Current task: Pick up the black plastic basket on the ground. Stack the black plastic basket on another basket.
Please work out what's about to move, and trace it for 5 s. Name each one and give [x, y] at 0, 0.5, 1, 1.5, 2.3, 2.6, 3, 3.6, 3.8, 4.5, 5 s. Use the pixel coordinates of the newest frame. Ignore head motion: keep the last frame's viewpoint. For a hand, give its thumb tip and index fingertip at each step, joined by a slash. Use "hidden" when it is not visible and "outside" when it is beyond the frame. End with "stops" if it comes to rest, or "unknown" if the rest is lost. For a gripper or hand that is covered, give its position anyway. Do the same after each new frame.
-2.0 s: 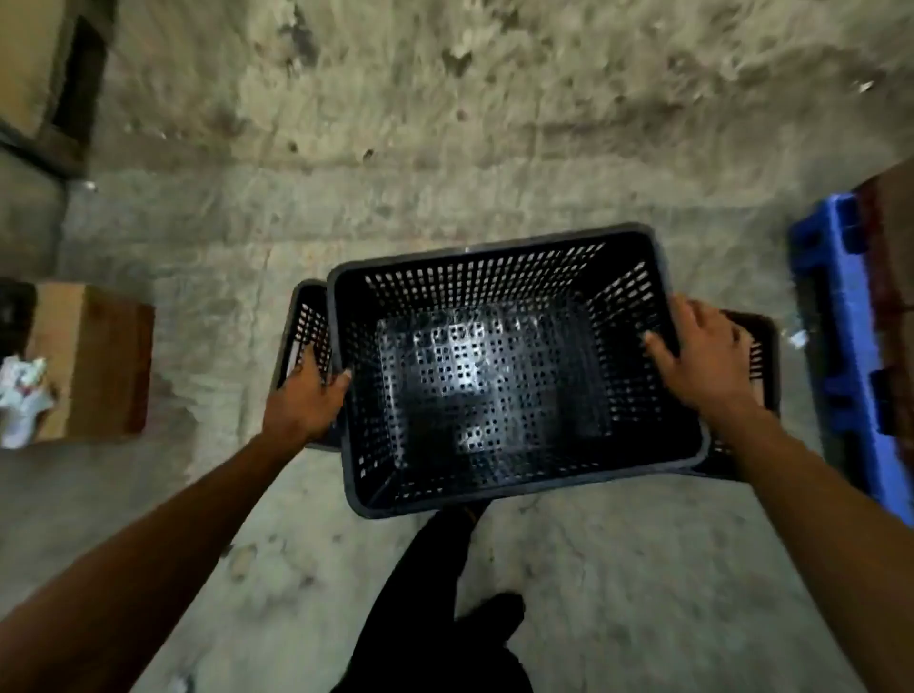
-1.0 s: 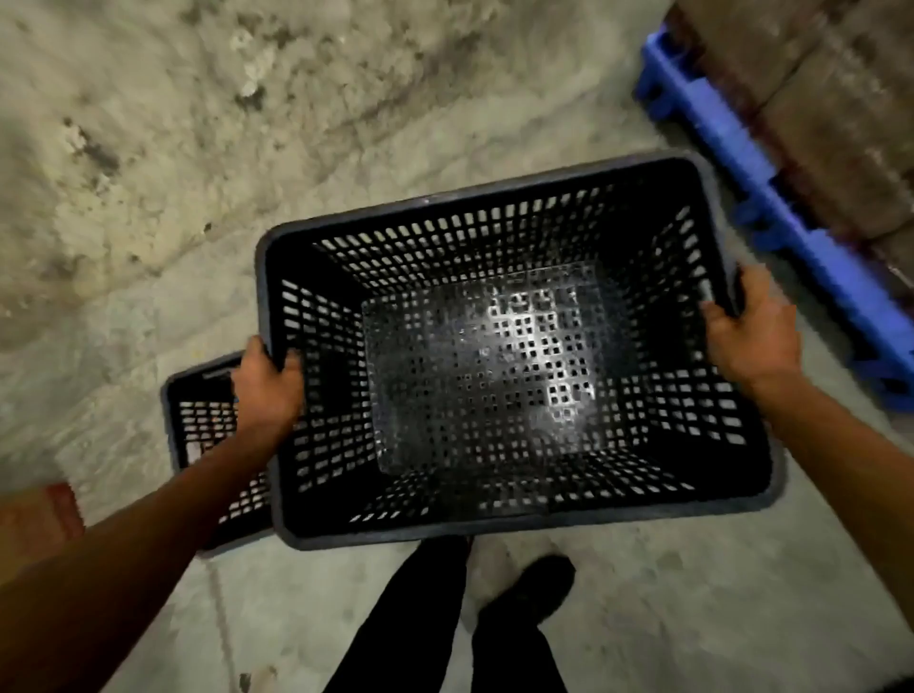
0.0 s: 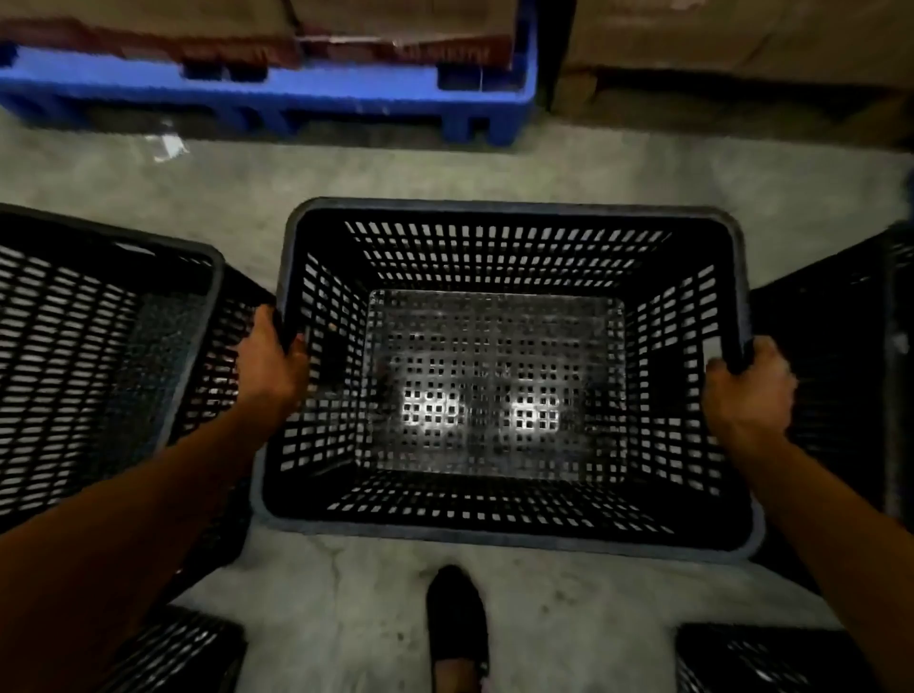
black plastic basket: [507, 379] [495, 396] [474, 380] stops
black plastic basket: [171, 657] [171, 657] [171, 657] [171, 657] [191, 691] outside outside [464, 289] [516, 335] [509, 378] [514, 353]
left hand: [298, 333]/[283, 323] [311, 352]/[296, 341] [119, 535]/[94, 506] outside outside outside unknown
right hand: [719, 360]/[734, 354] [668, 382]/[684, 378] [396, 402]/[400, 337] outside outside outside unknown

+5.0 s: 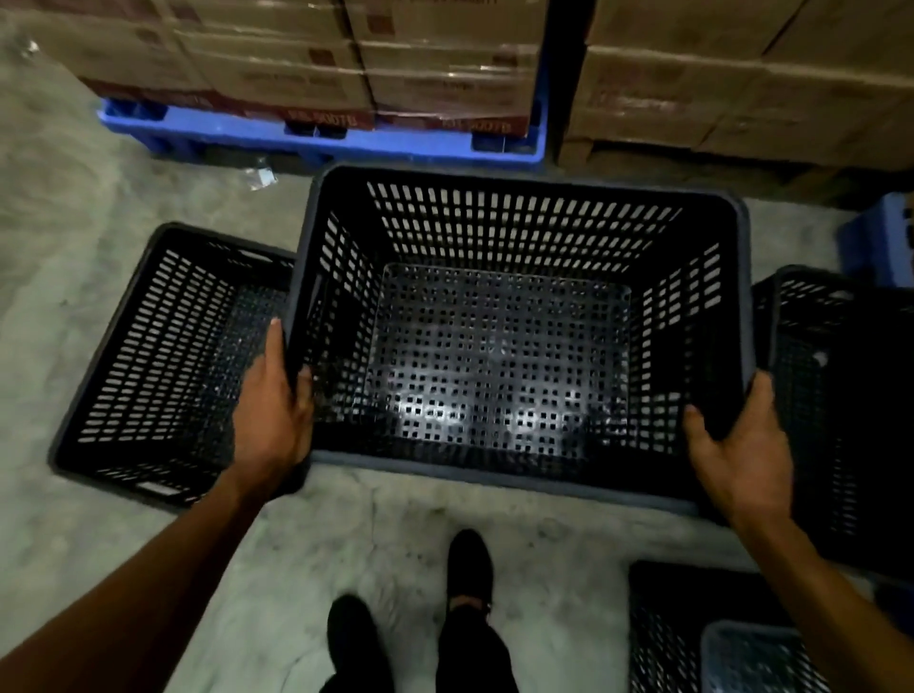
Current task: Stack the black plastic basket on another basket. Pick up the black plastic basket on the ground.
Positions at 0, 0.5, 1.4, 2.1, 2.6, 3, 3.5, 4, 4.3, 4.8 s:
black plastic basket: [517, 343] [496, 351] stops
black plastic basket: [743, 636] [743, 636] [743, 636] [743, 636] [686, 686] [673, 684] outside hidden hidden hidden
left hand: [309, 368]/[272, 321] [308, 221]/[245, 184] [342, 292]/[316, 242] outside outside/[872, 660] [816, 653]/[809, 615] outside unknown
right hand: [688, 409]/[749, 368] [743, 245]/[830, 229] [694, 389]/[750, 362] outside outside outside outside unknown

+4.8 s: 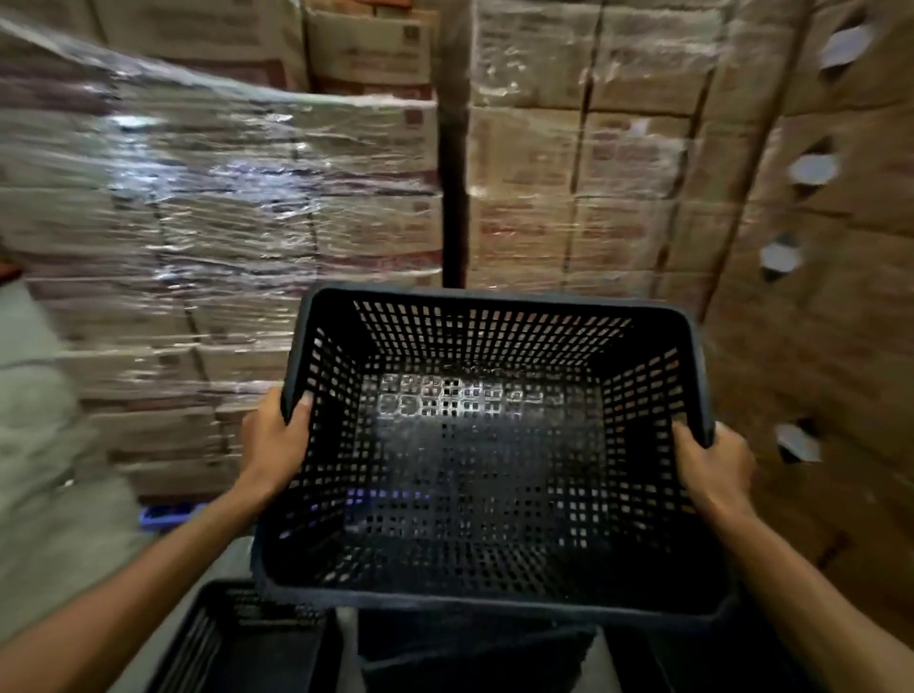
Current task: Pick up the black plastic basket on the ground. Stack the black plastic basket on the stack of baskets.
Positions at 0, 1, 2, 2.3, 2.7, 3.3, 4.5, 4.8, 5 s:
black plastic basket: [493, 450] [469, 518] [470, 506] [466, 523] [467, 537] [478, 516] stops
black plastic basket: [250, 643] [250, 643] [250, 643] [250, 643] [250, 643] [250, 643] outside outside outside
left hand: [306, 394]/[304, 399] [337, 494]/[336, 484] [343, 468]/[314, 448] [351, 494]/[330, 468] [344, 519]/[343, 470] [168, 640]/[156, 632] outside outside outside
right hand: [681, 424]/[683, 448] [570, 437]/[567, 466] [557, 442]/[572, 415] [553, 472]/[564, 437] [556, 470]/[566, 435] [336, 461]/[341, 439] [252, 606]/[263, 591] [223, 617]/[235, 608] [183, 651]/[198, 641]

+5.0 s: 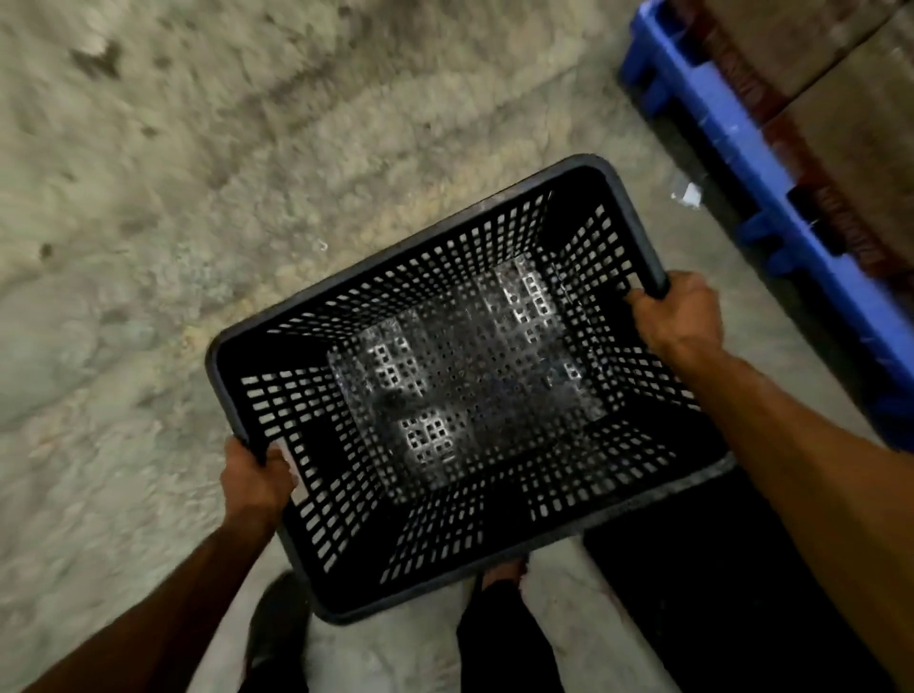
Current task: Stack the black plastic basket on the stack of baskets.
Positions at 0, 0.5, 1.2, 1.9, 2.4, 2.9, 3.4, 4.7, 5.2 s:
black plastic basket: [464, 389] hidden hidden hidden hidden hidden outside outside outside

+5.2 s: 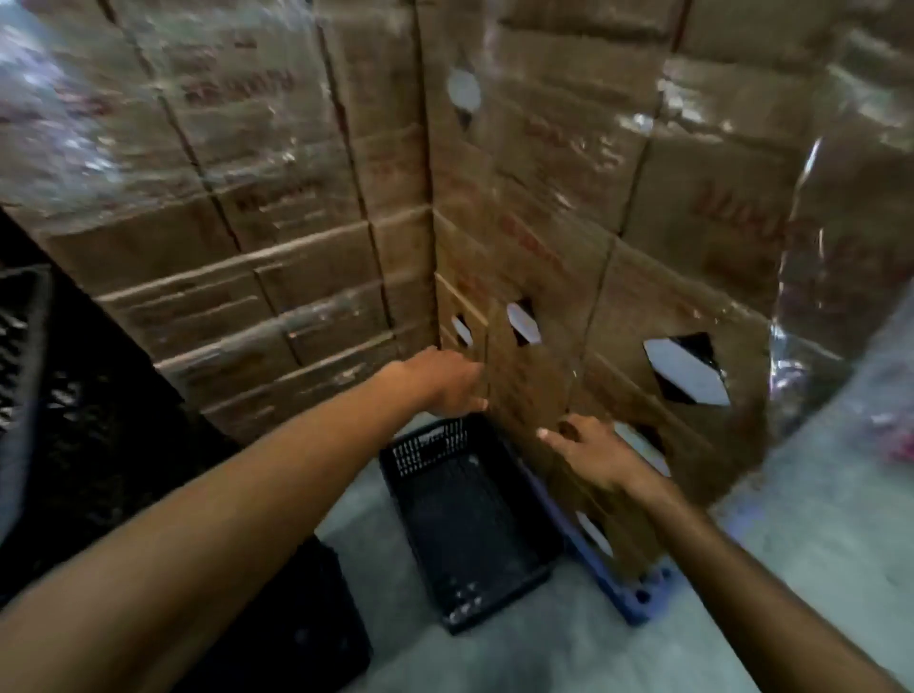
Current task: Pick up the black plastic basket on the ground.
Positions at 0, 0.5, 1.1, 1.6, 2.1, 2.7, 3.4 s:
black plastic basket: [468, 517] [468, 517] [475, 523] [544, 691] outside outside hidden
left hand: [485, 404]/[480, 376] [450, 559]/[444, 542] [443, 600]/[440, 597] [469, 639]/[470, 609] [510, 674]/[505, 662] outside unknown
right hand: [536, 432]/[542, 434] [517, 602]/[528, 614] [518, 600]/[521, 609] outside outside outside unknown

